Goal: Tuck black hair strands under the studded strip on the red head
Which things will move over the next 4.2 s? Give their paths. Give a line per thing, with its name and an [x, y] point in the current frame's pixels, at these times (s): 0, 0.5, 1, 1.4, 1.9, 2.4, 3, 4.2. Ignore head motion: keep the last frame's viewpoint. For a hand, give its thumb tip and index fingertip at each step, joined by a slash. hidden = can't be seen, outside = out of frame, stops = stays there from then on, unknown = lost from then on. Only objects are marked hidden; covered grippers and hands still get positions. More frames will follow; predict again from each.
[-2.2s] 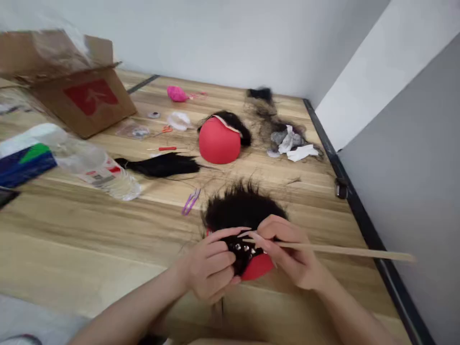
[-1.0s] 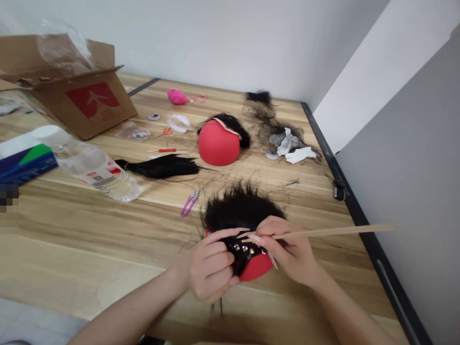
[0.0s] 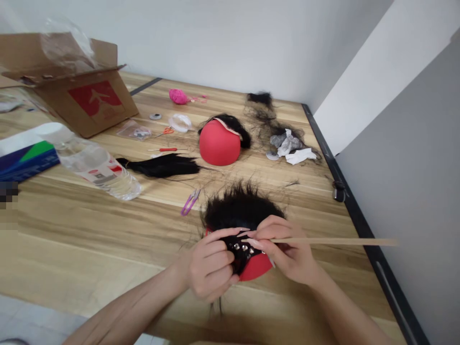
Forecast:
long wooden stick: [321, 241] [320, 237] [327, 256] [324, 252] [313, 239] [323, 265] [323, 280] [316, 265]
left hand: [238, 278]/[229, 280] [237, 278]/[229, 278] [235, 277]/[230, 279] [236, 277]/[230, 280] [236, 280]/[228, 281] [236, 276]/[227, 280] [236, 278]/[227, 281] [236, 248]/[227, 257]
right hand: [257, 242]/[249, 244] [255, 242]/[247, 244] [261, 242]/[248, 253] [260, 242]/[249, 251] [264, 237]/[258, 247] [273, 250]/[263, 248] [281, 264]/[282, 261] [305, 249]/[289, 266]

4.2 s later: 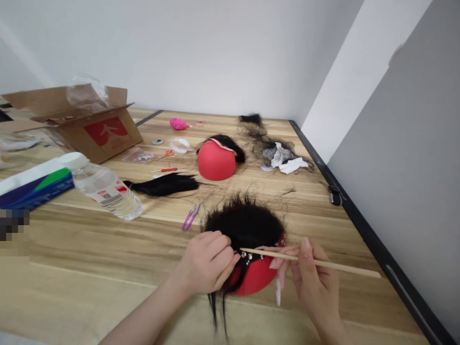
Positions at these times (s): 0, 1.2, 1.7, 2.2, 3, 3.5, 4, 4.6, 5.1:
long wooden stick: [310, 262] [299, 250] [303, 253] [300, 249] [296, 250] [296, 250] [299, 250] [299, 248] [294, 245]
lock of black hair strands: [232, 274] [241, 273] [239, 273] [240, 273] [238, 273] [239, 272] stops
left hand: [234, 254]/[227, 264] [250, 304]/[234, 318] [242, 299]/[235, 313] [246, 300]/[239, 310] [241, 301]/[239, 308] [244, 297]/[238, 307] [248, 298]/[242, 308] [234, 283]/[237, 296] [238, 282]/[240, 291]
right hand: [299, 247]/[286, 266] [297, 238]/[287, 248] [293, 242]/[283, 248] [291, 240]/[280, 242] [287, 239]/[278, 245] [288, 239]/[279, 252] [293, 237]/[285, 265] [300, 238]/[281, 245] [285, 243]/[275, 239]

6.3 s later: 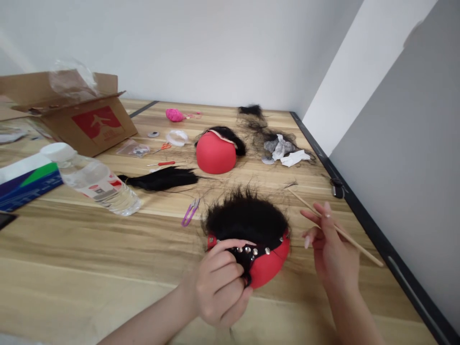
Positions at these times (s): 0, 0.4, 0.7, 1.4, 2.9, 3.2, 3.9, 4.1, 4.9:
long wooden stick: [336, 228] [332, 261] [332, 260] [304, 289] [327, 263] [348, 276] [346, 280] [341, 283] [332, 280]
lock of black hair strands: [245, 268] [246, 270] [244, 274] [244, 292] [231, 272] [231, 270] [231, 263] [229, 261] [233, 266]
left hand: [247, 285]/[243, 293] [249, 285]/[242, 293] [248, 289]/[242, 298] [248, 304]/[247, 304] outside/[232, 338] unknown
right hand: [323, 212]/[313, 205] [335, 244]/[323, 269] [323, 244]/[304, 236] [263, 331]/[262, 314] [292, 248]/[298, 231] [338, 249]/[315, 235] [307, 253]/[293, 264] [300, 257]/[286, 256] [284, 261]/[280, 264]

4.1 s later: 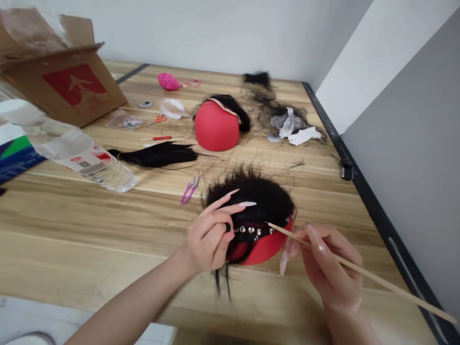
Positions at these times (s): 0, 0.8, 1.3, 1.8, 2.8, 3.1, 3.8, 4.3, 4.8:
long wooden stick: [361, 271] [348, 266] [338, 257] [337, 254] [334, 252] [330, 245] [321, 234] [329, 237] [317, 231]
lock of black hair strands: [231, 241] [236, 247] [236, 244] [237, 244] [237, 243] [237, 242] [227, 244] [241, 245] [246, 249]
left hand: [230, 237]/[236, 240] [239, 256]/[238, 260] [238, 250]/[239, 257] [237, 246]/[237, 258] [237, 245]/[237, 256] [236, 246]/[237, 257] [230, 256]/[227, 248] [244, 232]/[237, 239] [246, 234]/[240, 243]
right hand: [311, 241]/[296, 239] [292, 244]/[287, 247] [291, 241]/[286, 235] [288, 240]/[282, 236] [283, 238]/[278, 235] [282, 235]/[280, 230] [311, 224]/[288, 225] [320, 225]/[297, 231] [314, 219]/[300, 228]

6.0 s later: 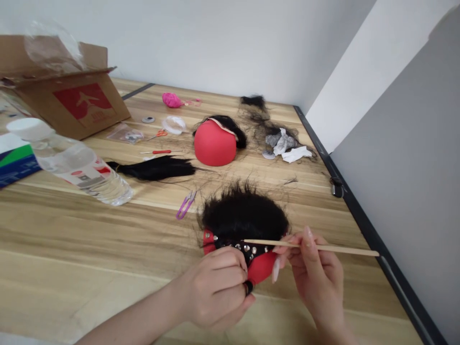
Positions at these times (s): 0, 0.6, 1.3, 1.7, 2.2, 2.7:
long wooden stick: [311, 246] [308, 245] [304, 246] [301, 244] [299, 243] [305, 240]
left hand: [252, 295]/[231, 310] [255, 299]/[236, 310] [254, 301]/[236, 309] [250, 294]/[234, 305] [249, 296]/[234, 305] [249, 293]/[238, 300]
right hand: [303, 238]/[289, 244] [303, 238]/[290, 244] [297, 239]/[285, 245] [297, 236]/[285, 245] [298, 234]/[285, 250] [308, 230]/[290, 239]

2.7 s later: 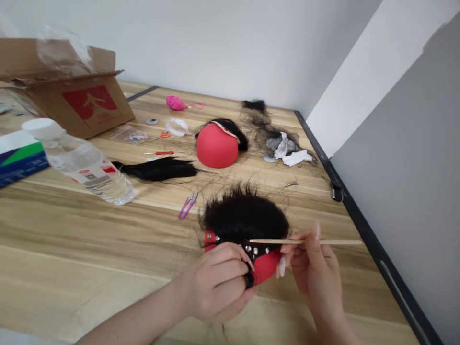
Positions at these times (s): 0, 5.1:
long wooden stick: [305, 241] [348, 287]
right hand: [309, 232]/[290, 240] [289, 259]/[307, 234]

